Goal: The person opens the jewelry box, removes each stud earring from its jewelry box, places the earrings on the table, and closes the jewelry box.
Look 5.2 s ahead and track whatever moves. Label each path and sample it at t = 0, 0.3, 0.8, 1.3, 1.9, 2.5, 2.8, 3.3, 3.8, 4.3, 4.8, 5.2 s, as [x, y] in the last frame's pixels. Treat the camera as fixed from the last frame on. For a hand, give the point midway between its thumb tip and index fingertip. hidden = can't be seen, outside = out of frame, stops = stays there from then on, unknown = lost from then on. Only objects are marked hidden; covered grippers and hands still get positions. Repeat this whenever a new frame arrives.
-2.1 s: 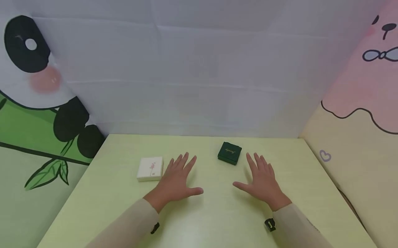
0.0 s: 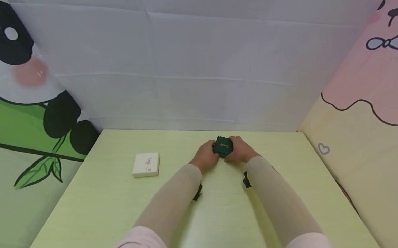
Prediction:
green jewelry box lid with gold lettering: [223, 145] [222, 146] [213, 152] [203, 167] [196, 179] [195, 183] stops
dark jewelry box base with black insert: [222, 154] [221, 156] [212, 163] [202, 178] [195, 192] [194, 196] [194, 196] [194, 197] [189, 196] stops
left hand: [211, 147] [209, 147] [200, 154] [189, 169] [182, 183] [182, 184] [182, 183] [183, 183] [185, 183] stops
right hand: [221, 149] [219, 149] [210, 154] [200, 168] [192, 180] [192, 183] stops

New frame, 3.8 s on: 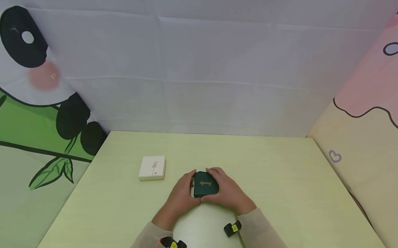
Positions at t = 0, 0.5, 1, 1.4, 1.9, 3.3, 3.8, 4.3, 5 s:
green jewelry box lid with gold lettering: [206, 183] [206, 183] [206, 183] [206, 183] [206, 183] [210, 177] [216, 170] [222, 161] [226, 151]
dark jewelry box base with black insert: [198, 196] [199, 197] [199, 196] [199, 196] [199, 196] [205, 193] [204, 188] stops
right hand: [198, 182] [198, 183] [198, 182] [198, 182] [198, 182] [202, 176] [208, 170] [215, 161] [220, 152]

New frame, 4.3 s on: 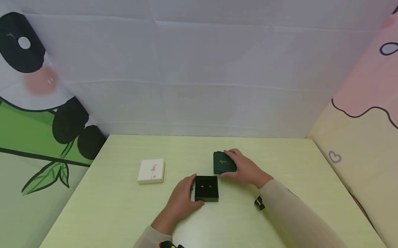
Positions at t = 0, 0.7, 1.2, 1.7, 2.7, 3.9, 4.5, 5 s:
green jewelry box lid with gold lettering: [225, 162] [229, 152] [229, 156] stops
right hand: [217, 162] [222, 153] [222, 156] [222, 157] [226, 162] [208, 180] [203, 184] [202, 185]

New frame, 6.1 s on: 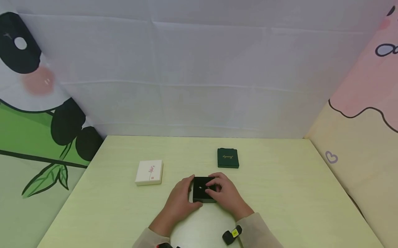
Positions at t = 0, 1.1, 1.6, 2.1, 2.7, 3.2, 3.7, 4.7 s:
small stud earring: [208, 187] [208, 187] [207, 188] [207, 187] [207, 186] [210, 184] [219, 178] [233, 171]
right hand: [200, 188] [202, 188] [201, 189] [202, 188] [202, 187] [205, 184] [215, 178] [227, 171]

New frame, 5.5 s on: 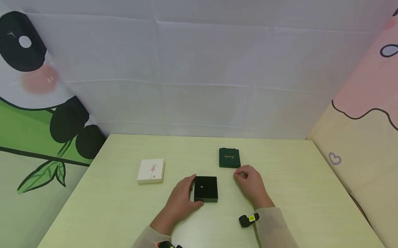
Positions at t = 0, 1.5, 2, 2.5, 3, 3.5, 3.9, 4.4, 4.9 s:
right hand: [229, 175] [229, 173] [229, 173] [213, 172] [204, 174] [199, 180] [197, 182] [196, 184] [194, 186]

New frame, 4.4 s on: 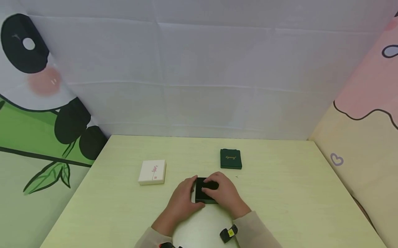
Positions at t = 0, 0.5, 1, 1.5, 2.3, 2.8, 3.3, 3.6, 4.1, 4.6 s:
small stud earring: [202, 188] [202, 188] [201, 191] [201, 191] [203, 191] [205, 191] [206, 191] [208, 189] [224, 176] [232, 172]
right hand: [197, 185] [196, 187] [194, 191] [196, 191] [198, 190] [200, 190] [201, 189] [203, 187] [220, 177] [227, 173]

